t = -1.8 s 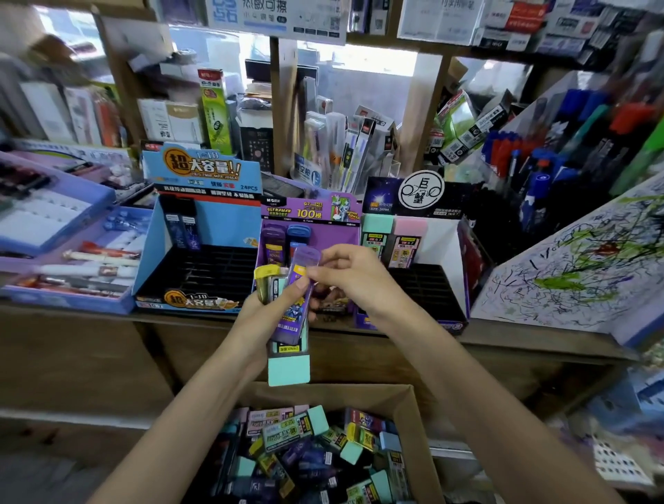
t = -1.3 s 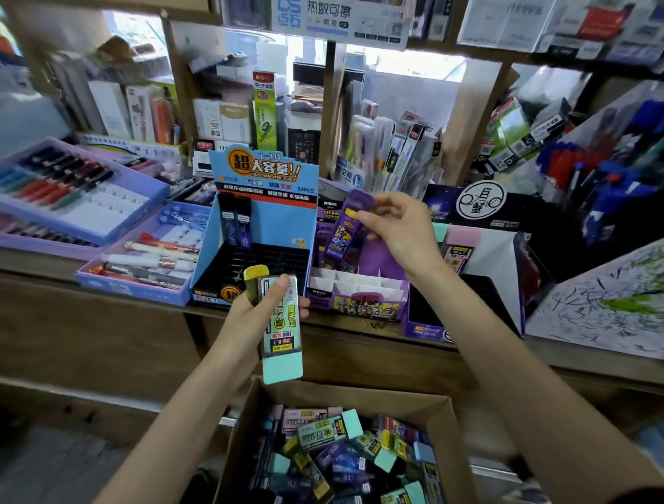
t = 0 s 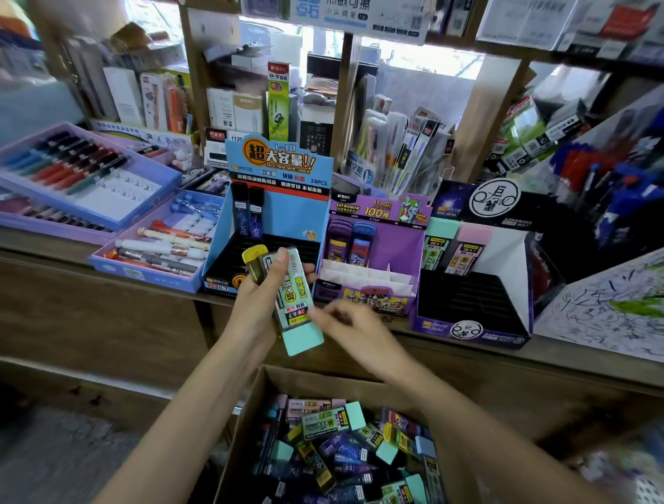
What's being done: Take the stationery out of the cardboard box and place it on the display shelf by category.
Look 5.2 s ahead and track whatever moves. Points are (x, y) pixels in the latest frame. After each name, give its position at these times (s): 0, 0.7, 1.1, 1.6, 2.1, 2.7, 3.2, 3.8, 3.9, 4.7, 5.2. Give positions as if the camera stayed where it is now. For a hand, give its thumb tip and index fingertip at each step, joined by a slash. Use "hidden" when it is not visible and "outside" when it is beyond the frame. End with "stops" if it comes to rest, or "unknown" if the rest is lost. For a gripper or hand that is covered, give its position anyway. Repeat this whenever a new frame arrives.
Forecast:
mint-capped lead case: (294, 301) (397, 278) (467, 245) (436, 243) (430, 249) (436, 239) stops
yellow cartoon lead case: (255, 264) (336, 299) (361, 300) (354, 292) (364, 287) (384, 271) (399, 229) (384, 246) stops
left hand: (285, 252)/(302, 256) (373, 283)/(375, 274) (374, 267)/(386, 276) (359, 276)/(370, 265) (364, 274)/(372, 267) (386, 260)/(394, 250) (335, 276)/(312, 251) (332, 283)/(317, 257) (332, 284)/(318, 257) (326, 432)/(327, 413) (335, 446)/(329, 409)
right hand: (306, 309)/(308, 324) (425, 257)/(419, 259) (492, 226)/(493, 221) (445, 231)/(443, 223) (437, 238)/(444, 222) (400, 241)/(396, 232) (407, 215)/(409, 205) (393, 230)/(392, 220) (391, 241)/(389, 233) (404, 432)/(403, 422) (393, 453)/(410, 427)

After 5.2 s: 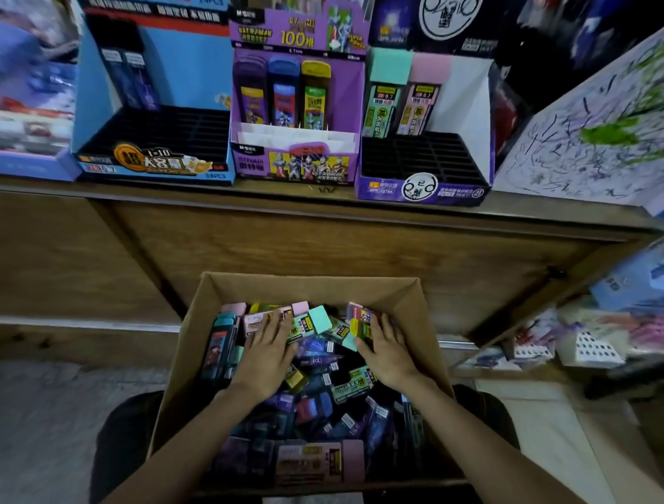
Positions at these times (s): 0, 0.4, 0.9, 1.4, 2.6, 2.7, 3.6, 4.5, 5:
blue-capped lead case: hidden hidden (381, 365) (348, 352) (384, 329) (391, 316) (358, 246) (471, 15) (465, 52)
mint-capped lead case: (355, 385) (355, 385) (355, 385) (355, 385) (355, 385) (355, 385) (280, 267) (217, 108) (261, 112)
mint-capped lead case: (305, 325) (305, 325) (305, 325) (288, 348) (282, 325) (276, 318) (250, 262) (179, 111) (232, 116)
pink-capped lead case: (272, 317) (272, 317) (291, 337) (282, 320) (303, 312) (299, 304) hidden hidden hidden
left hand: (295, 338)/(286, 308) (299, 362)/(295, 342) (301, 371)/(297, 315) (296, 326)/(281, 311) (298, 316)/(300, 305) (291, 309)/(292, 303) (278, 273)/(290, 267) (212, 106)/(224, 104) (263, 113)/(268, 108)
right hand: (355, 338)/(373, 313) (339, 371)/(339, 330) (369, 360)/(338, 316) (328, 342)/(345, 313) (372, 314)/(372, 302) (379, 301)/(377, 286) (360, 222)/(350, 217) (484, 19)/(485, 2) (471, 66)/(467, 56)

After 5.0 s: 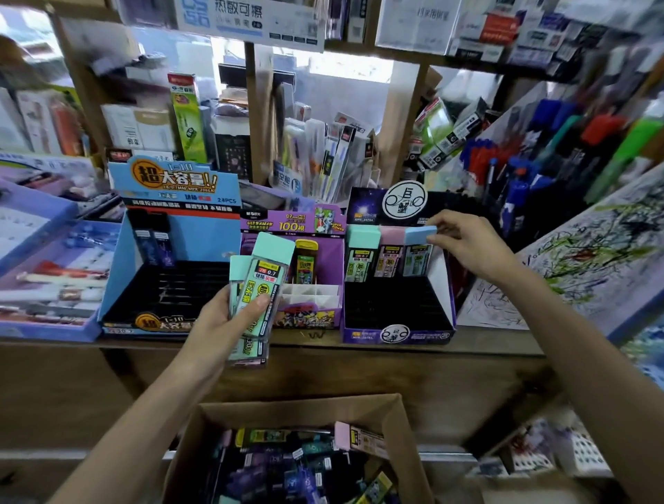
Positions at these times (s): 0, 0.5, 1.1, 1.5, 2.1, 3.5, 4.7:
mint-capped lead case: (262, 284) (274, 286) (323, 294) (361, 275) (366, 254) (360, 261) hidden
mint-capped lead case: (241, 307) (253, 309) (299, 320) (306, 323) (285, 323) (384, 256) (359, 264)
pink-capped lead case: hidden hidden hidden hidden hidden (289, 328) (334, 312)
left hand: (265, 297)/(268, 284) (278, 301)/(278, 285) (328, 312)/(327, 295) (303, 295)/(316, 297) (281, 294)/(296, 299) (291, 300)/(306, 302) (341, 284)/(354, 286)
right hand: (426, 238)/(422, 230) (433, 233)/(434, 229) (339, 266)/(346, 271) (379, 254)/(386, 253) (375, 249)/(377, 235) (400, 241)/(405, 235) (362, 282)/(359, 282)

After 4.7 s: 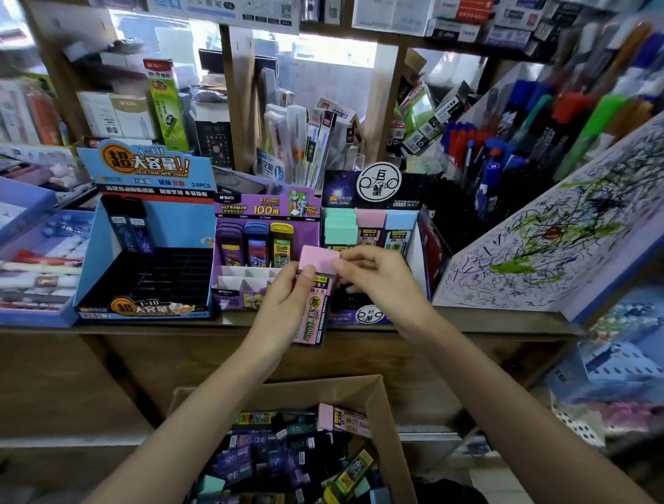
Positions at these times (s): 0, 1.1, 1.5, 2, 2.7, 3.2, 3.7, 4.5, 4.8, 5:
pink-capped lead case: (313, 295) (369, 238) (368, 238) (371, 243) stops
slim purple lead tube with black cap: hidden hidden hidden hidden hidden outside outside outside (312, 484) (308, 470)
slim dark teal lead tube with black cap: hidden hidden hidden hidden outside outside outside (310, 497) (298, 473) (293, 461)
slim purple lead tube with black cap: hidden hidden hidden hidden hidden outside outside (235, 475) (266, 451) (271, 441)
left hand: (312, 265)/(324, 267) (314, 284)/(288, 268) (310, 279)/(290, 260) (262, 430)/(268, 417) outside/(255, 496) outside/(249, 502) outside (253, 480)/(249, 476) (283, 448)/(286, 452) (290, 437)/(297, 442)
right hand: (332, 262)/(330, 262) (383, 229)/(379, 221) (382, 230)/(388, 239) (337, 415)/(335, 417) outside outside outside (329, 476)/(326, 456) (319, 448)/(317, 430) (313, 434)/(310, 425)

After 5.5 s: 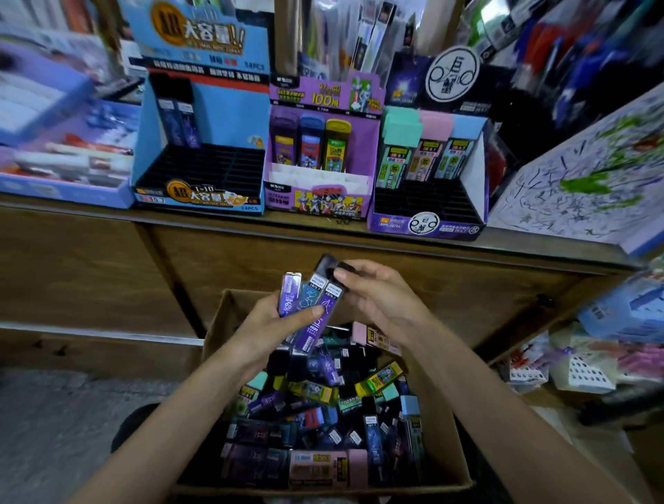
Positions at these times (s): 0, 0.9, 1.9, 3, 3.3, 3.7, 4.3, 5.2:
slim purple lead tube with black cap: (321, 312) (210, 90) (200, 117) stops
slim dark teal lead tube with black cap: (309, 296) (126, 176) (138, 159) (222, 105) (226, 117) (222, 121) stops
slim purple lead tube with black cap: (288, 298) (99, 202) (108, 185) (107, 187) (101, 188) (102, 181) (136, 157) (184, 219)
slim turquoise lead tube with black cap: hidden (138, 231) (145, 218) (141, 208) (136, 209) (137, 196) (184, 161) (195, 169)
left hand: (322, 311)/(324, 298) (136, 190)/(143, 186) (144, 173)/(153, 179) (132, 161)/(140, 161) (128, 165)/(137, 164) (123, 152)/(137, 152) (143, 116)/(166, 128) (218, 187)/(226, 190)
right hand: (335, 276)/(331, 271) (217, 63)/(217, 53) (203, 94)/(230, 121) (212, 71)/(218, 71) (217, 85)/(227, 87) (215, 86)/(231, 104) (188, 175)/(187, 181) (202, 159)/(209, 158)

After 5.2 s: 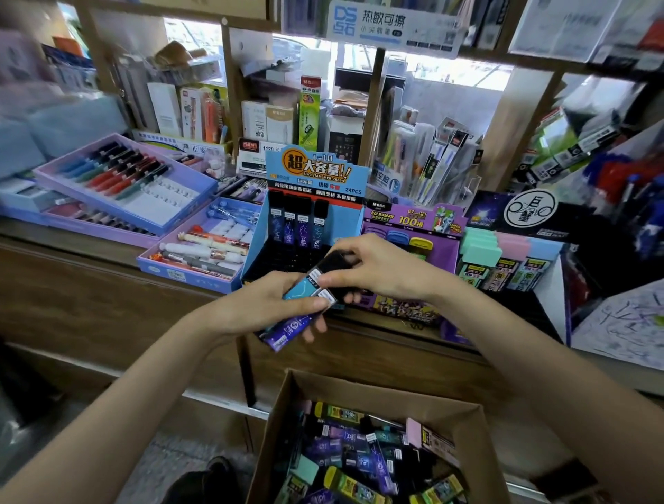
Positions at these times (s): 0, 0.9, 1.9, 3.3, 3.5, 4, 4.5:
slim purple lead tube with black cap: (294, 325) (334, 212) (331, 229) stops
slim turquoise lead tube with black cap: (309, 285) (255, 265) (261, 259) (349, 216) (347, 225) (347, 225) (347, 230)
slim dark blue lead tube with black cap: hidden (251, 311) (259, 305) (275, 286) stops
left hand: (327, 302)/(329, 302) (272, 268)/(281, 268) (281, 262)/(288, 262) (288, 254)/(300, 266) stops
right hand: (316, 278)/(320, 275) (338, 193)/(342, 195) (339, 209)/(350, 213) (339, 199)/(343, 190) (340, 208)/(345, 199) (342, 207)/(350, 193) (342, 213)/(350, 201)

